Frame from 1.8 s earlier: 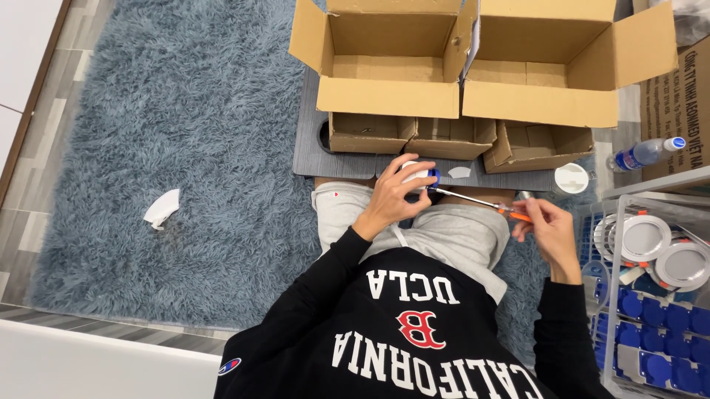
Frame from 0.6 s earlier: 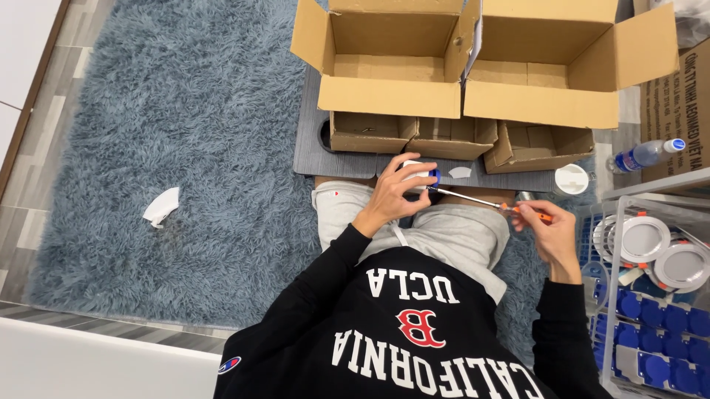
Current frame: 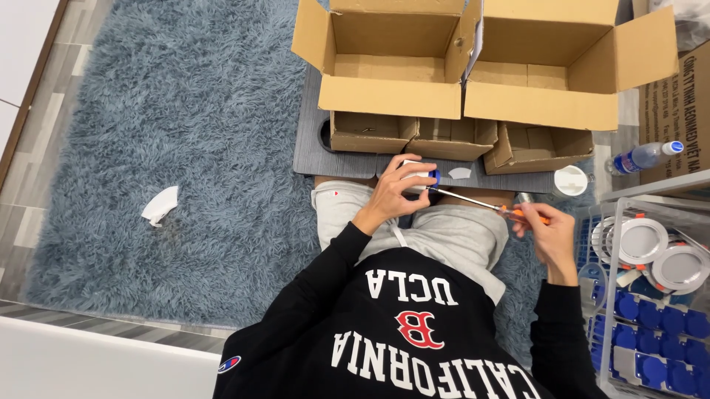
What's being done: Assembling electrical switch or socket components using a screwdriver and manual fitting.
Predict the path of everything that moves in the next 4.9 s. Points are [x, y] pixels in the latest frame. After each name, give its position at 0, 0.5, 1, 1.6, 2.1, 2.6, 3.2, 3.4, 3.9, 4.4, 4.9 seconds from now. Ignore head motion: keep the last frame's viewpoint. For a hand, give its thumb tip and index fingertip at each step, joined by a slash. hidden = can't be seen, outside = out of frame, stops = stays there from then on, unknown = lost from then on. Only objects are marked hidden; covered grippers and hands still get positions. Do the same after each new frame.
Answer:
orange-handled screwdriver: [496, 207] [495, 207] [498, 203] [496, 206] [504, 205] [512, 203] [513, 195] [510, 194] [504, 204] [500, 203] [499, 202]
left hand: [426, 189]/[435, 182] [427, 187]/[435, 181] [430, 188]/[435, 180] [426, 185]/[434, 180] [433, 184]/[438, 176] [400, 147]/[405, 139] [430, 187]/[428, 163] [431, 191]/[424, 157] [418, 194]/[426, 173] [429, 190]/[432, 176] [431, 189]/[435, 178]
right hand: [525, 203]/[518, 206] [525, 206]/[519, 205] [520, 217]/[523, 206] [524, 213]/[523, 207] [531, 218]/[534, 211] [539, 215]/[541, 209] [544, 209]/[546, 200] [545, 207]/[548, 201] [545, 208]/[548, 206] [538, 207]/[541, 203] [538, 201]/[533, 198]

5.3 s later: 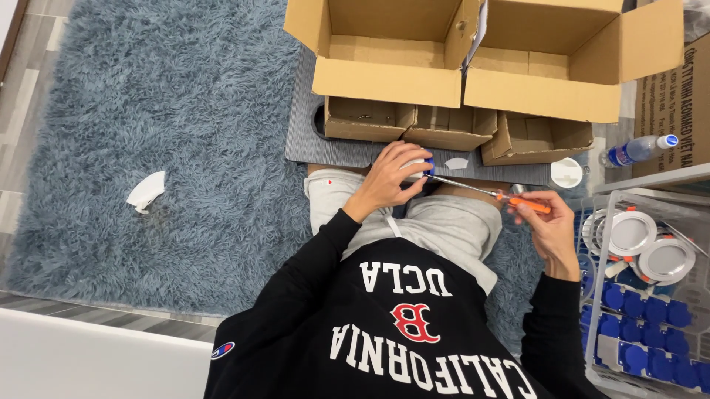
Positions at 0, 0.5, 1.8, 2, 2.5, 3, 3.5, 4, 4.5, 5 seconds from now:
left hand: [428, 178]/[433, 168] [427, 177]/[433, 169] [421, 178]/[431, 170] [421, 178]/[430, 170] [422, 178]/[430, 171] [423, 178]/[431, 172] [424, 178]/[431, 172] [425, 178]/[432, 172] [429, 175]/[431, 170] [407, 162]/[413, 158]
right hand: [518, 204]/[525, 194] [516, 198]/[519, 192] [519, 193]/[509, 190] [516, 194]/[512, 193] [520, 191]/[512, 191] [516, 195]/[509, 195] [518, 198]/[511, 193] [514, 201]/[514, 192] [519, 206]/[521, 198] [506, 213]/[506, 204]

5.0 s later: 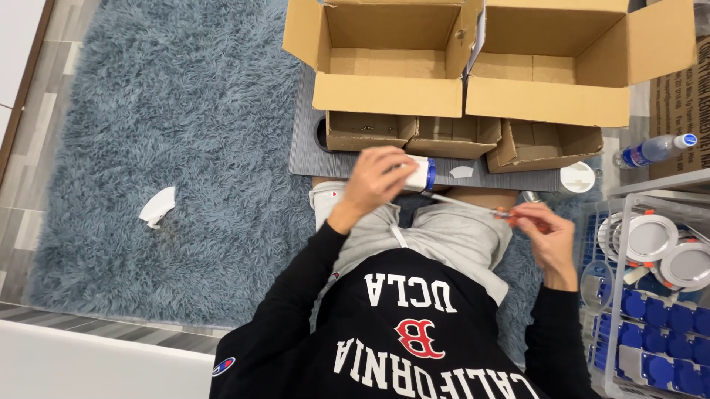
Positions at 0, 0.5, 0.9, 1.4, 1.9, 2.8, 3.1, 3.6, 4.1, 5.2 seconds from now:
orange-handled screwdriver: [490, 211] [423, 237] [420, 238] [413, 234] [413, 226] [426, 225] stops
blue socket with flip lid and black core: [430, 174] [430, 174] [429, 174] [421, 174] [417, 171] [422, 174] [431, 190] [432, 194] [415, 179] [400, 178]
black rubber gasket: hidden hidden hidden hidden hidden hidden [443, 189] [443, 193] [509, 192] [521, 136]
left hand: [409, 173]/[416, 168] [411, 164]/[404, 157] [426, 195]/[439, 168] [425, 198]/[433, 168] [427, 194]/[430, 161] [436, 203]/[432, 169] [444, 222]/[437, 186] [446, 222]/[437, 188] [432, 201]/[414, 174] [407, 191]/[398, 167]
right hand: [515, 220]/[514, 211] [438, 249]/[437, 235] [435, 247]/[431, 236] [421, 241]/[419, 231] [419, 239]/[418, 227] [437, 216]/[437, 207] [452, 184]/[453, 170] [457, 184]/[453, 179] [495, 173]/[494, 172] [492, 184]/[495, 183]

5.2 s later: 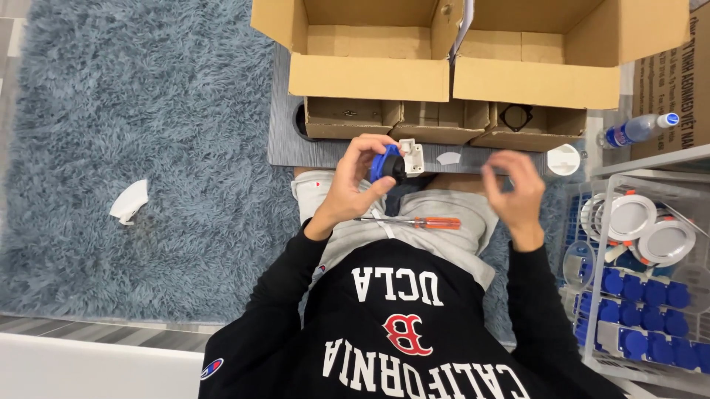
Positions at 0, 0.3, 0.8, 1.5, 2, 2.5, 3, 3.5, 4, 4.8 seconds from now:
orange-handled screwdriver: [410, 222] [407, 222] [434, 205] [436, 195] [439, 196] [444, 194] [427, 204] [417, 207] stops
blue socket with flip lid and black core: [387, 166] [386, 172] [365, 161] [362, 160] [371, 163] [375, 165] [373, 159] [370, 155] [365, 147] [373, 154]
left hand: [395, 179]/[385, 153] [371, 160]/[393, 153] [341, 145]/[370, 141] [353, 147]/[373, 144] [369, 152]/[384, 148] [377, 149]/[390, 158] [373, 141]/[394, 150] [371, 133]/[389, 141] [367, 128]/[387, 136] [372, 127]/[390, 140]
right hand: [482, 168]/[485, 166] [419, 222]/[419, 208] [448, 220]/[446, 207] [466, 212]/[460, 196] [469, 212]/[464, 195] [472, 206]/[467, 196] [456, 221]/[448, 207] [457, 215]/[436, 203] [454, 212]/[440, 196] [446, 217]/[438, 202]

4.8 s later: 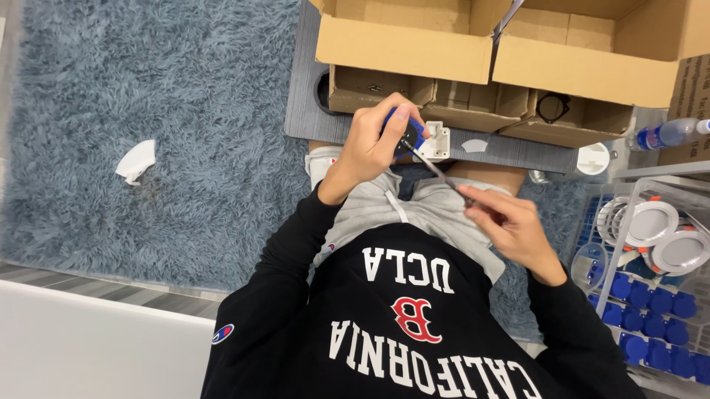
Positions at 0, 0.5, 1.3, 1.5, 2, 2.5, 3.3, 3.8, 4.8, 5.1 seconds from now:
orange-handled screwdriver: [457, 191] [463, 185] [472, 187] [475, 187] [469, 188] [466, 184] [471, 181] [471, 185] [415, 202] [425, 207]
blue socket with flip lid and black core: [405, 133] [407, 131] [410, 127] [405, 125] [408, 128] [409, 127] [411, 124] [401, 121] [413, 125] [417, 150]
left hand: [408, 103]/[424, 119] [415, 108]/[431, 124] [416, 100]/[432, 116] [408, 98]/[427, 114] [413, 100]/[431, 116] [414, 102]/[428, 117] [412, 99]/[425, 113] [404, 95]/[419, 99] [430, 148]/[431, 99] [425, 131]/[447, 132]
right hand: [468, 207]/[462, 191] [474, 208]/[470, 190] [480, 206]/[477, 185] [482, 207]/[479, 186] [478, 205]/[476, 189] [473, 201]/[472, 188] [474, 196]/[475, 181] [472, 198]/[475, 177] [428, 214]/[421, 198] [439, 193]/[437, 172]

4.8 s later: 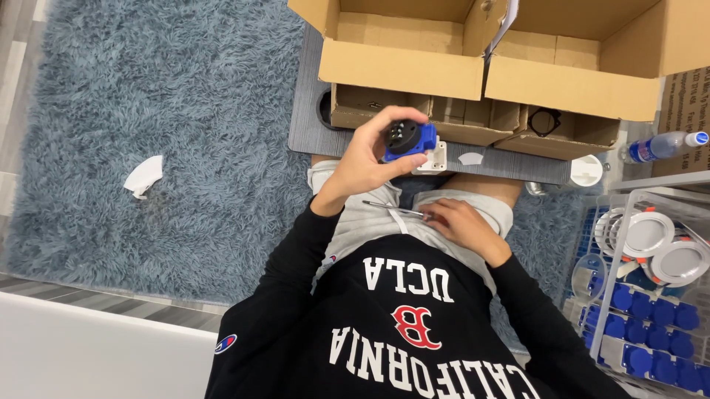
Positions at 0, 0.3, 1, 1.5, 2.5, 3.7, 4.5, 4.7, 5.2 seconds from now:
blue socket with flip lid and black core: [409, 139] [414, 161] [432, 182] [438, 193] [437, 206] [454, 168] stops
left hand: [426, 159]/[425, 114] [420, 144]/[441, 145] [432, 155]/[458, 164] [436, 163]/[458, 192] [436, 172]/[461, 183] [454, 196]/[449, 143] [454, 198]/[454, 148] [453, 199]/[456, 155] [447, 188]/[448, 145]
right hand: [427, 225]/[420, 209] [436, 204]/[434, 184] [420, 197]/[440, 165] [463, 218]/[457, 181] [425, 223]/[448, 190] [474, 180]/[485, 156] [473, 185]/[485, 164] [473, 186]/[487, 157] [467, 190]/[486, 166]

